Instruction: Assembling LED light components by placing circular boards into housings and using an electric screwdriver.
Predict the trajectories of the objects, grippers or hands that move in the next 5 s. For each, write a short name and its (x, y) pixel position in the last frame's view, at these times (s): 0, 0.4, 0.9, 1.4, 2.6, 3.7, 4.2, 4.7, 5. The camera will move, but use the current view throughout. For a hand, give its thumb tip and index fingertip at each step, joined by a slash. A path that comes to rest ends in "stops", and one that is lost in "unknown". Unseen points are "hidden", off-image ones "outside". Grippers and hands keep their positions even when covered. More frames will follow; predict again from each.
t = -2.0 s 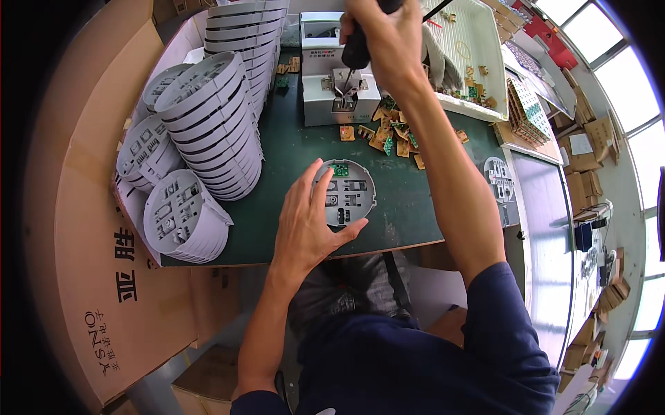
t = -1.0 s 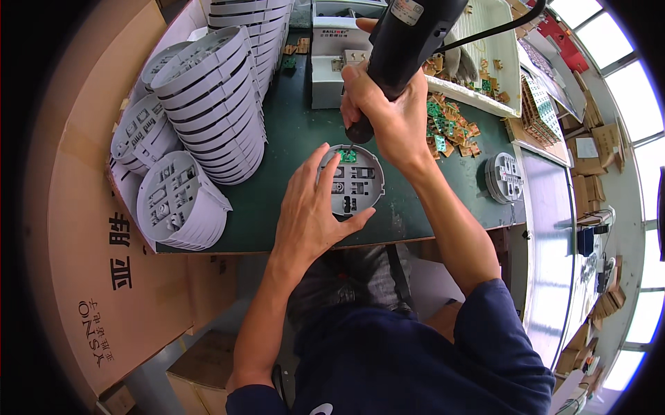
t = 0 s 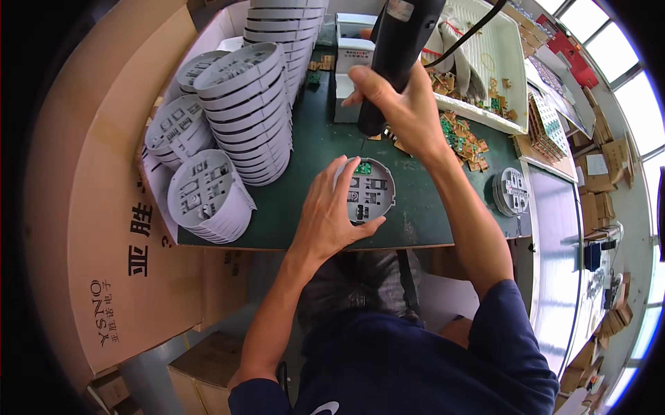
black electric screwdriver: (395, 52) outside stops
round grey plastic housing: (364, 190) (368, 202) (504, 172) (511, 187) (518, 190) stops
round grey plastic housing: (201, 188) (201, 188) (201, 188) (194, 184) (357, 191) (353, 192) stops
small green circuit board: hidden hidden hidden hidden (441, 157) (398, 190) (392, 192) (354, 169) (351, 171)
left hand: (376, 218)/(353, 160) (380, 240)/(345, 169) (257, 214)/(221, 173) (194, 209)/(193, 201) (390, 198)/(389, 174) (377, 196)/(381, 184) (371, 206)/(368, 181) (375, 226)/(334, 163) (373, 224)/(336, 164)
right hand: (348, 74)/(360, 41) (419, 153)/(371, 149) (482, 199)/(512, 144) (495, 210)/(514, 167) (437, 168)/(441, 148) (398, 204)/(391, 176) (391, 201)/(383, 175) (360, 179)/(355, 158) (361, 181)/(355, 161)

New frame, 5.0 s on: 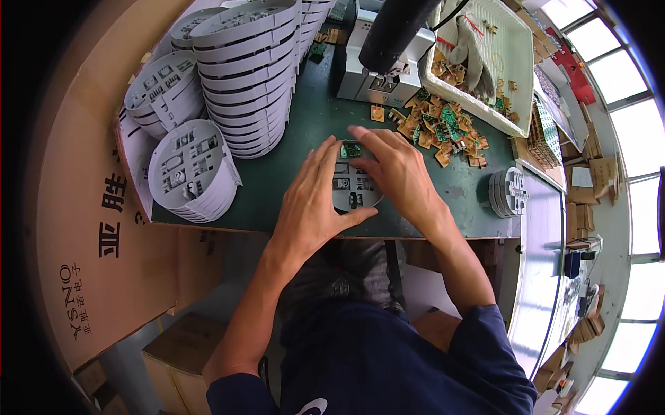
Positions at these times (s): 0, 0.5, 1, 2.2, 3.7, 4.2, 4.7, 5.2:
black electric screwdriver: (396, 29) (396, 29) (424, 17) (429, 49) outside stops
round grey plastic housing: (350, 177) (353, 176) (355, 177) (356, 177) (383, 214) (535, 177) (511, 187) (515, 192)
small green circuit board: (351, 150) (349, 151) (351, 153) (352, 153) (384, 181) hidden hidden hidden
left hand: (369, 209)/(335, 141) (366, 208)/(341, 151) (368, 211)/(341, 155) (370, 212)/(341, 154) (377, 258)/(368, 180) (395, 230)/(400, 163) (490, 193)/(475, 160) (505, 186)/(492, 175)
right hand: (361, 162)/(356, 139) (381, 100)/(390, 52) outside (379, 50)/(377, 29) (436, 178)/(356, 184) (512, 198)/(538, 149) (496, 205)/(517, 166) (524, 190)/(523, 180)

